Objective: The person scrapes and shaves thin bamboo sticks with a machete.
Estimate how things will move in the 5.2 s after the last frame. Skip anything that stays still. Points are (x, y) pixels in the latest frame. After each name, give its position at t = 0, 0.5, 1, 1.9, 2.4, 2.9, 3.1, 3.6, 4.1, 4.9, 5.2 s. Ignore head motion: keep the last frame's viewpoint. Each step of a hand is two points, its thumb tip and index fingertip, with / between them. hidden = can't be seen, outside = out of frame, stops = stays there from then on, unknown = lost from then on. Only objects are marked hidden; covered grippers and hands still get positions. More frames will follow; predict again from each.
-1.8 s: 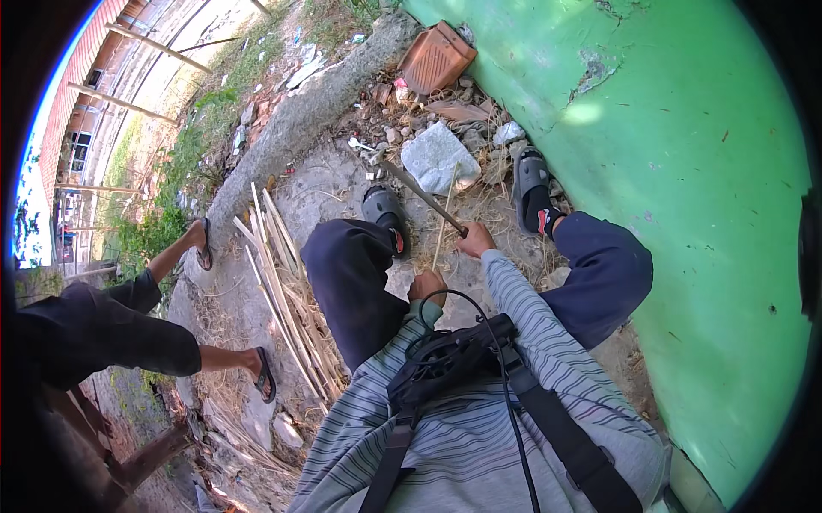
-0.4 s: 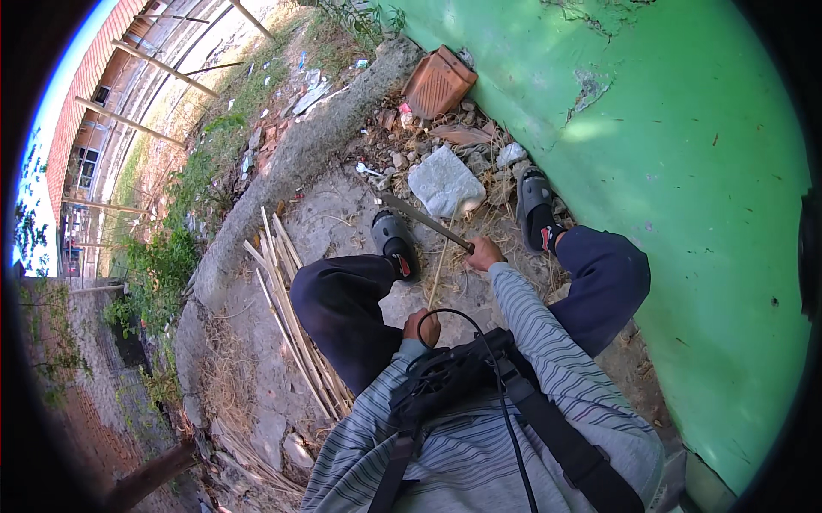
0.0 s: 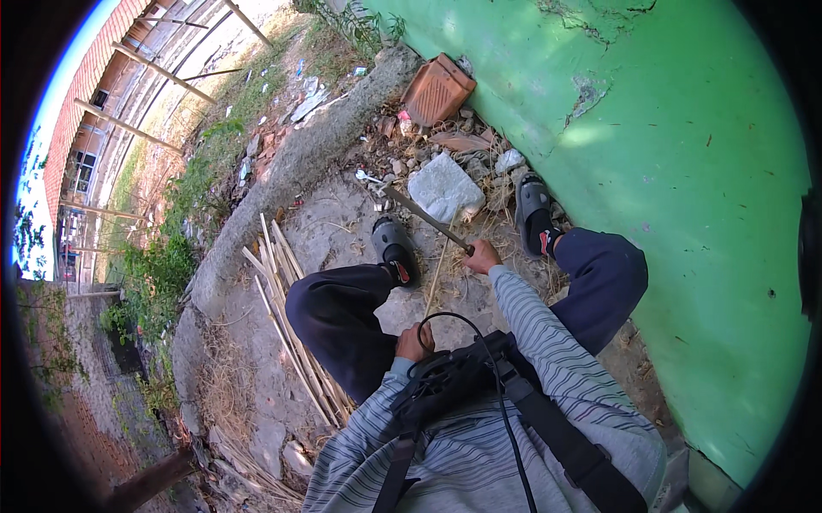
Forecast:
machete: (434, 223) (422, 226) (436, 209) (409, 242) (418, 235) (415, 244) (426, 228) (427, 225) (425, 227) (415, 226) (419, 220)
thin bamboo stick: (432, 291) (420, 297) (418, 302) (438, 260) (437, 266) (437, 270) (441, 266) (438, 267) (433, 272) (420, 282) (419, 294)
left hand: (428, 325)/(422, 332) (417, 331)/(408, 338) (410, 341)/(401, 348) (437, 272)/(439, 284) (437, 277)/(435, 287) (435, 281)/(435, 289) (440, 280)/(438, 288) (440, 282)/(436, 290) (433, 287)/(428, 294) (421, 306)/(415, 310) (420, 320)/(414, 322)
right hand: (465, 258)/(469, 253) (455, 254)/(462, 251) (464, 242)/(469, 239) (440, 260)/(451, 263) (443, 259)/(457, 265) (438, 265)/(452, 269) (446, 251)/(459, 256) (450, 246)/(459, 252) (446, 248)/(459, 254) (444, 247)/(458, 254) (445, 240)/(458, 247)

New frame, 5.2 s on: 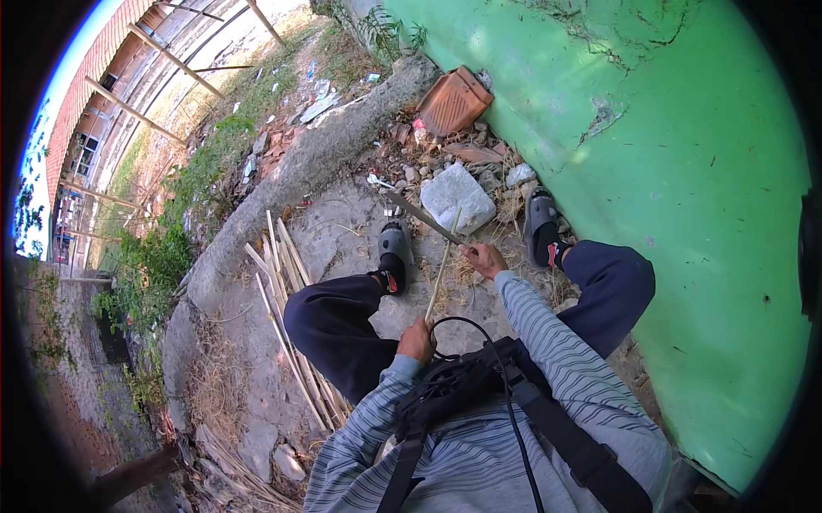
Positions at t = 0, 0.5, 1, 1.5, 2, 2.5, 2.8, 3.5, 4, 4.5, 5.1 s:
machete: (434, 226) (442, 221) (448, 212) (445, 210) (470, 204) (472, 219) (439, 244) (437, 245) (435, 248) (439, 253) (442, 236)
thin bamboo stick: (433, 298) (433, 304) (430, 308) (426, 307) (414, 310) (437, 258) (448, 267) (447, 271) (445, 271) (450, 270) (443, 278)
left hand: (433, 324)/(426, 326) (430, 333)/(422, 333) (424, 340)/(414, 343) (420, 340)/(410, 344) (410, 348)/(400, 350) (440, 273)/(429, 276) (456, 278)/(441, 275) (453, 281)/(449, 290) (450, 281)/(443, 289) (454, 281)/(448, 290) (449, 292)/(440, 302)
right hand: (459, 247)/(470, 254) (466, 245)/(474, 252) (469, 238)/(477, 249) (468, 237)/(476, 244) (486, 229)/(495, 242) (473, 264)/(483, 267) (458, 278)/(468, 277) (457, 282)/(465, 280) (458, 286)/(469, 286) (465, 287)/(473, 286) (466, 275)/(473, 272)

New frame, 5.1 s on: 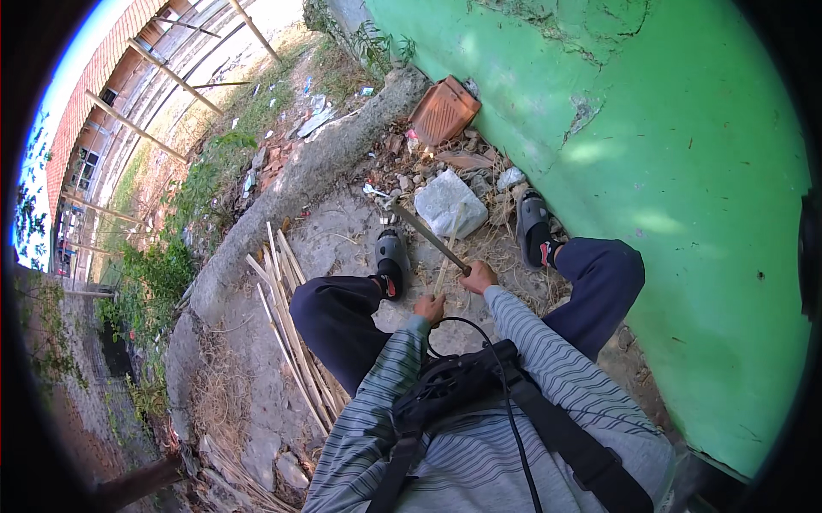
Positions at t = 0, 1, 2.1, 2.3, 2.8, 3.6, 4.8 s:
machete: (435, 241) (433, 246) (433, 239) (418, 260) (439, 241) (441, 235) (426, 257)
right hand: (460, 278)/(467, 275) (454, 284)/(463, 280) (456, 281)/(465, 278) (451, 293)/(460, 287) (458, 280)/(467, 276) (466, 272)/(470, 268) (457, 280)/(464, 276)

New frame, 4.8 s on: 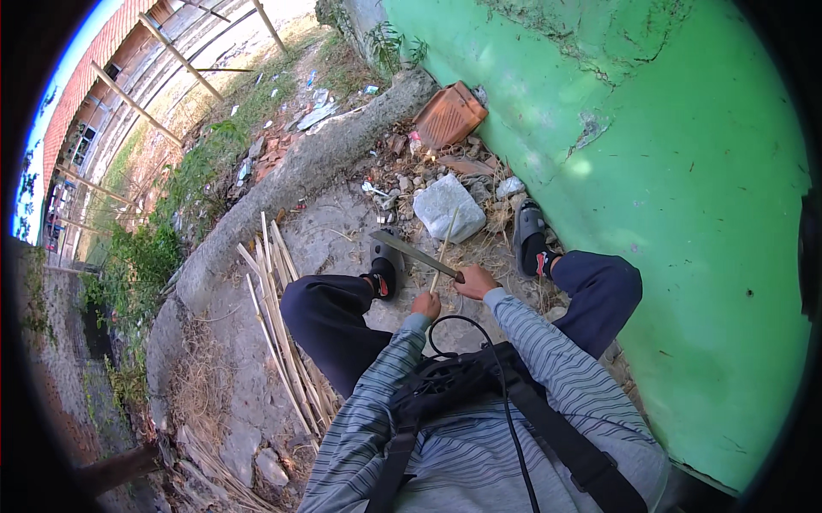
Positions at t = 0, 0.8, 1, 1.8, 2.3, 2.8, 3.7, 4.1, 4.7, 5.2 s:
machete: (424, 258) (424, 156) (414, 176) (419, 164) (401, 186) (417, 177) (445, 263) (462, 201) (402, 231) (396, 226)
thin bamboo stick: (434, 281) (445, 216) (440, 213) (427, 245) (413, 266) (409, 291) (376, 248) (371, 281) (425, 252) (419, 253)
left hand: (438, 290)/(432, 299) (452, 247)/(433, 245) (448, 246)/(430, 244) (428, 276)/(414, 275) (414, 301)/(400, 300) (412, 322)/(396, 319) (359, 270)/(366, 296) (381, 245)/(380, 259) (423, 267)/(415, 266) (420, 266)/(412, 269)
right hand: (453, 283)/(460, 279) (476, 195)/(473, 183) (471, 207)/(464, 192) (467, 198)/(466, 191) (449, 221)/(451, 213) (458, 217)/(460, 209) (463, 280)/(471, 274) (451, 222)/(460, 240) (436, 259)/(452, 254) (428, 255)/(443, 251)

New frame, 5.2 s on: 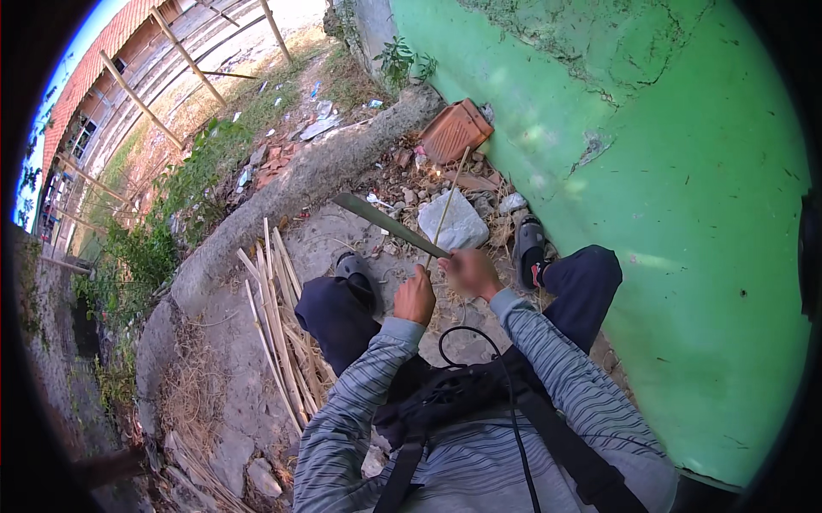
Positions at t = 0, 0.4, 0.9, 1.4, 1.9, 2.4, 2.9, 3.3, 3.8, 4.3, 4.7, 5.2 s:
machete: (406, 235) (412, 235) (410, 236) (406, 248) (396, 255) (404, 250) (396, 259) (395, 263) (439, 216) (420, 223) stops
thin bamboo stick: (428, 262) (427, 264) (423, 272) (411, 306) (406, 302) (406, 304) (406, 303) (406, 306) (418, 311) (405, 315) (404, 315) (401, 324)
left hand: (429, 275)/(420, 278) (426, 281)/(418, 283) (424, 288)/(414, 289) (427, 287)/(421, 293) (421, 279)/(416, 285) (421, 283)/(415, 288) (420, 283)/(413, 288) (420, 287)/(414, 292) (428, 309)/(420, 310) (416, 311)/(407, 312) (414, 313)/(405, 311) (411, 325)/(402, 325)
right hand: (438, 263)/(450, 261) (441, 258)/(452, 260) (442, 260)/(453, 263) (438, 276)/(448, 275) (432, 280)/(444, 280) (431, 275)/(446, 277) (430, 278)/(444, 275) (431, 281)/(444, 280) (457, 248)/(465, 253) (446, 249)/(458, 254) (449, 249)/(459, 251) (452, 252)/(463, 249)

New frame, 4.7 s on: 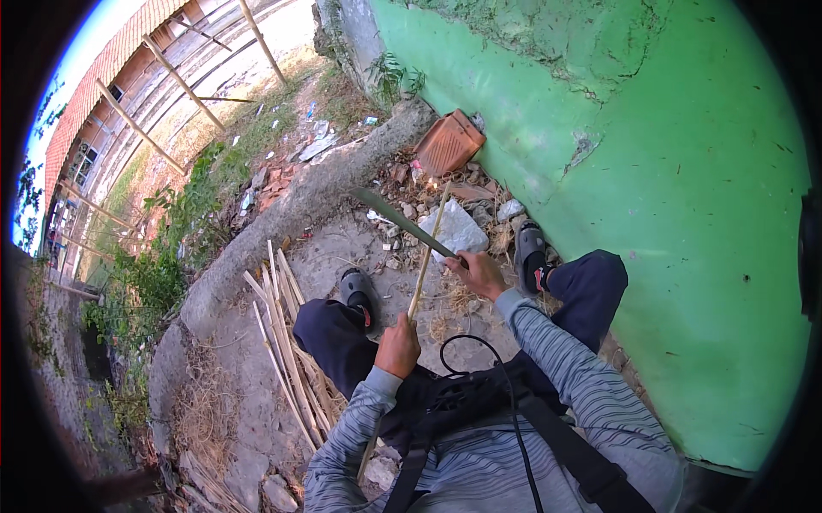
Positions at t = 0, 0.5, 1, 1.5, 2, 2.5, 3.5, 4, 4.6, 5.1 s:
machete: (419, 233) (418, 237) (428, 225) (413, 247) (442, 219) (458, 236) (464, 302) (446, 297) stops
thin bamboo stick: (406, 327) (404, 336) (402, 345) (403, 351) (408, 359) (389, 351) (202, 98) (263, 223) (378, 210) (394, 223)
left hand: (416, 325)/(407, 323) (413, 336)/(405, 337) (409, 351)/(401, 350) (411, 357)/(403, 354) (413, 372)/(404, 372) (395, 364)/(388, 367) (200, 67)/(230, 71) (72, 183)/(87, 182) (355, 209)/(366, 217) (409, 254)/(402, 243)
right hand: (447, 260)/(459, 261) (451, 262)/(462, 259) (455, 249)/(468, 252) (445, 268)/(457, 265) (461, 245)/(474, 250) (472, 258)/(483, 269) (468, 308)/(472, 299) (466, 263)/(467, 235) (463, 301)/(463, 305) (464, 305)/(461, 305)

